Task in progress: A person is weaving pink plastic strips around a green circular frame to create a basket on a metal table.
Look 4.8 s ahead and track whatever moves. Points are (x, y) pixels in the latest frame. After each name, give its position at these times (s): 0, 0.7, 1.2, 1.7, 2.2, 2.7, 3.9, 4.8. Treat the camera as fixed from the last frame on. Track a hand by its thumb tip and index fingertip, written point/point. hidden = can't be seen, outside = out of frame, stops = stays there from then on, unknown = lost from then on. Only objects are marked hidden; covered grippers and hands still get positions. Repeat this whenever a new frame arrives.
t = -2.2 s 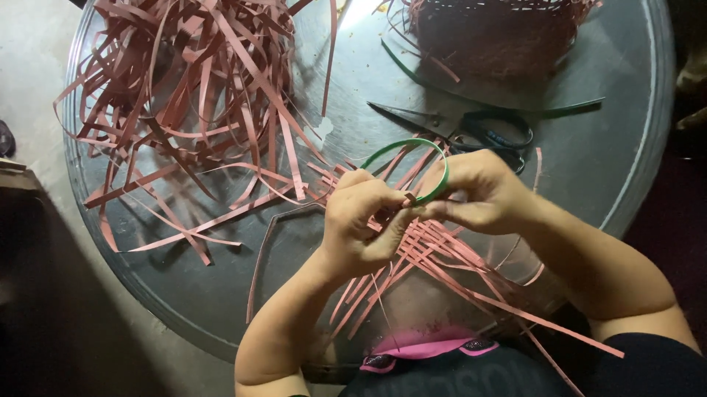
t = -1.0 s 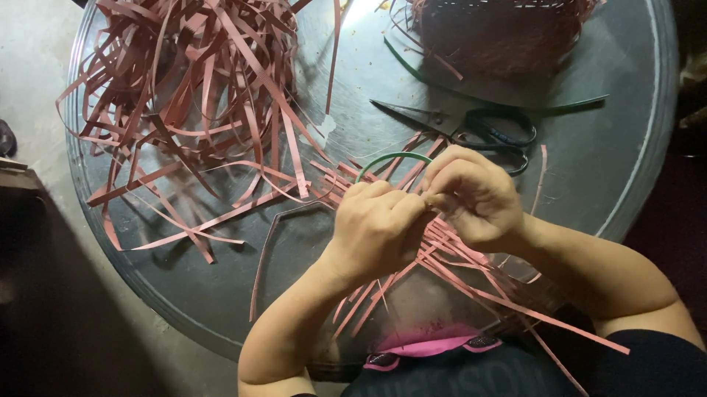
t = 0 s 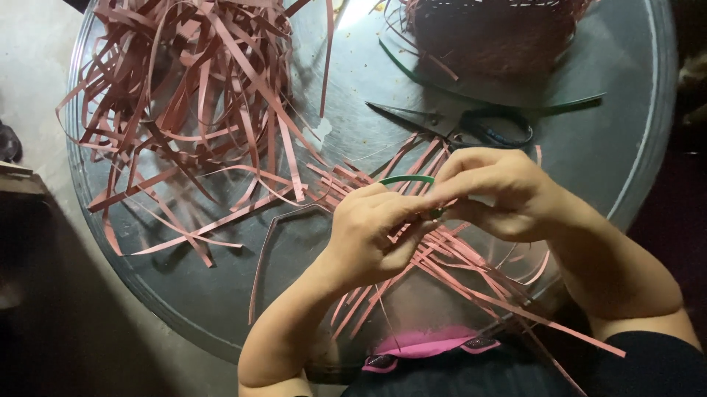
green plastic ring: (411, 197) (426, 217) (418, 224) (418, 226) (409, 213) (402, 204) (379, 197) (415, 241)
left hand: (432, 219)/(439, 209) (445, 233)/(434, 228) (448, 242)/(437, 244) (452, 255)/(442, 248) (440, 230)/(434, 214) (432, 226)/(433, 223) (403, 204)/(405, 206) (428, 262)/(439, 242)
right hand: (440, 209)/(426, 210) (431, 203)/(422, 200) (442, 214)/(430, 214) (455, 228)/(446, 225) (480, 243)/(440, 226) (457, 261)/(431, 245) (443, 223)/(428, 221) (474, 268)/(448, 277)

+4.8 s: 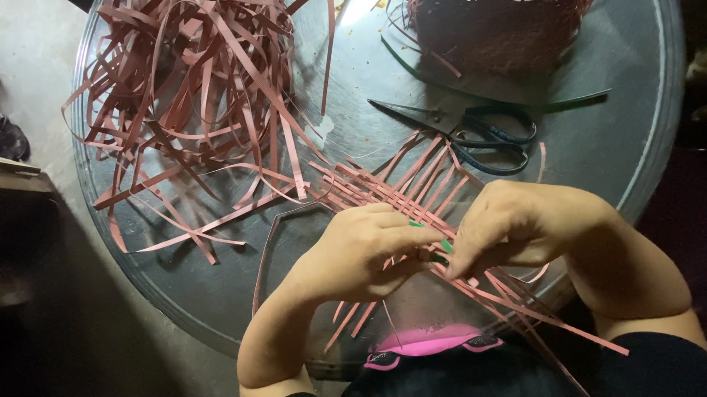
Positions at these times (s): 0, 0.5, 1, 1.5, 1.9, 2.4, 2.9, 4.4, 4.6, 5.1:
green plastic ring: (415, 239) (410, 227) (379, 184) (382, 194) (388, 191) (391, 197) (396, 204) (396, 199) stops
left hand: (429, 261)/(440, 241) (428, 246)/(439, 238) (407, 205)/(417, 194) (410, 206)/(419, 199) (415, 203)/(423, 191) (421, 209)/(430, 202) (430, 222)/(439, 215) (424, 221)/(438, 212) (421, 224)/(430, 220) (423, 225)/(433, 225)
right hand: (474, 267)/(448, 276) (452, 268)/(445, 272) (417, 209)/(420, 209) (418, 202)/(424, 205) (428, 194)/(430, 200) (422, 217)/(426, 204) (446, 228)/(430, 217) (431, 221)/(432, 220) (432, 225)/(432, 220) (430, 228)/(435, 227)

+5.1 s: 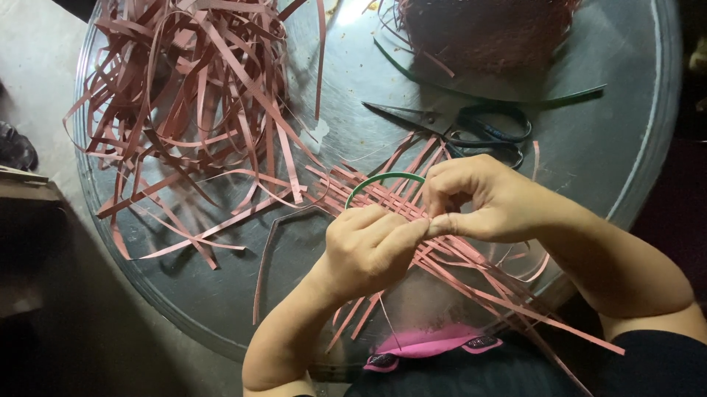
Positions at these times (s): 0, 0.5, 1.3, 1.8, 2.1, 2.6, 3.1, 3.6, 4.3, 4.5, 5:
green plastic ring: (389, 201) (395, 206) (402, 198) (398, 206) (400, 204) (400, 206) (398, 203) (394, 200) (405, 209) (410, 215) (409, 223)
left hand: (416, 228)/(426, 228) (397, 207)/(405, 210) (410, 216)/(413, 208) (405, 212)/(409, 217) (415, 218)/(413, 213) (413, 223)/(416, 212) (409, 222)/(414, 213) (405, 217)/(411, 210) (403, 219)/(402, 197) (412, 221)/(410, 204) (420, 242)/(417, 222)
right hand: (424, 230)/(429, 229) (418, 245)/(407, 213) (420, 210)/(418, 203) (423, 215)/(416, 222) (422, 208)/(416, 218) (423, 212)/(418, 224) (423, 211)/(418, 222) (414, 213)/(416, 221) (416, 209)/(414, 199) (416, 219)/(410, 204) (427, 239)/(416, 231)

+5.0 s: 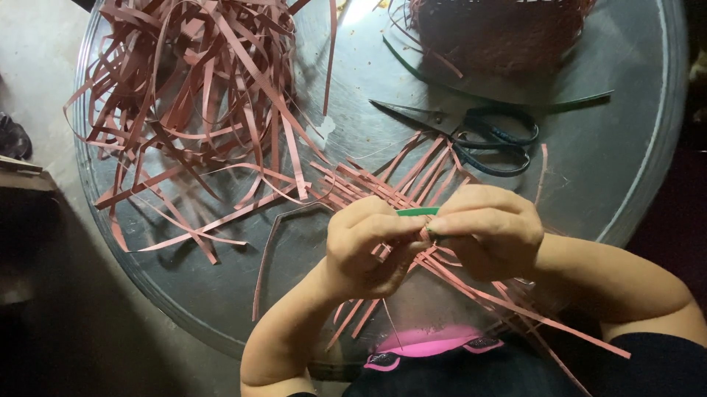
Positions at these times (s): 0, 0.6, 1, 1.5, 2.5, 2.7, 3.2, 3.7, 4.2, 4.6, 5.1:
green plastic ring: (418, 222) (426, 223) (372, 158) (371, 187) (390, 206) (386, 207) (388, 231) (381, 215) (381, 205) stops
woven pink strip base: (422, 234) (422, 234) (422, 234) (422, 234) (391, 209) (385, 208) (390, 222) (386, 217) (384, 209) stops
left hand: (428, 241)/(427, 221) (418, 225)/(430, 205) (381, 212)/(388, 207) (369, 214)/(364, 199) (369, 235)/(366, 231) (361, 233)/(361, 226) (380, 234)/(371, 196) (360, 212)/(361, 187) (359, 225)/(355, 201) (361, 235)/(358, 204) (341, 220)/(322, 207)
right hand: (435, 238)/(424, 230) (438, 210)/(425, 206) (447, 170)/(454, 129) (394, 204)/(391, 207) (395, 192)/(385, 169) (395, 187)/(386, 165) (397, 195)/(382, 183) (394, 260)/(364, 170) (394, 242)/(372, 168) (395, 245)/(372, 171) (398, 246)/(374, 173)

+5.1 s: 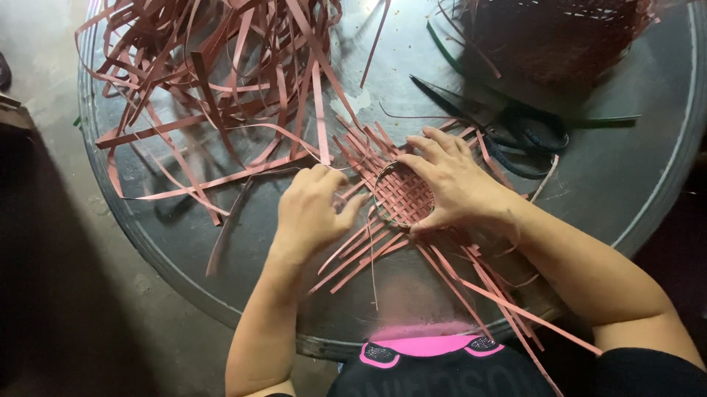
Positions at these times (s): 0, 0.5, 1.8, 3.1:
green plastic ring: (405, 195) (410, 195) (486, 96) (455, 140)
woven pink strip base: (407, 197) (410, 197) (422, 194) (409, 224)
left hand: (364, 201)/(346, 185) (381, 192)/(367, 179) (328, 180)/(363, 165) (356, 202)/(359, 202)
right hand: (413, 236)/(401, 159) (417, 237)/(407, 157) (461, 146)/(512, 57) (461, 191)/(452, 98)

